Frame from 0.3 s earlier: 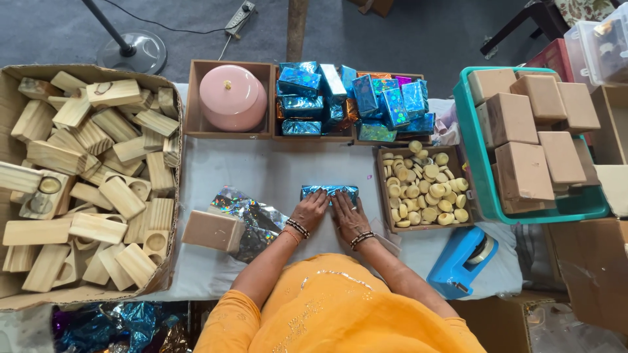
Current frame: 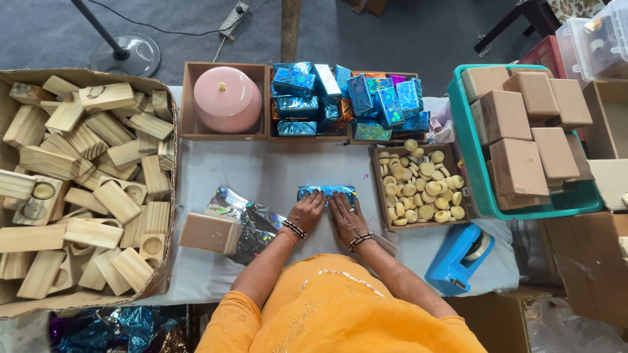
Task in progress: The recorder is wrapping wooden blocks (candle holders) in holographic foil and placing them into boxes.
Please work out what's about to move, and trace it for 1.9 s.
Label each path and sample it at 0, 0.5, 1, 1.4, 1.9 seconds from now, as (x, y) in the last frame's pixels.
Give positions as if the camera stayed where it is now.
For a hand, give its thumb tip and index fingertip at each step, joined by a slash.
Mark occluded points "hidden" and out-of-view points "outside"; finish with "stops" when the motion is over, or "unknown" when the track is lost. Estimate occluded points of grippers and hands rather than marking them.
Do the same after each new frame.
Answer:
left hand: (319, 207)/(325, 196) (319, 205)/(325, 196) (314, 195)/(322, 187) (318, 204)/(321, 191) (318, 199)/(318, 187)
right hand: (335, 219)/(332, 198) (336, 210)/(333, 191) (333, 202)/(328, 183) (335, 203)/(329, 183) (422, 231)/(422, 225)

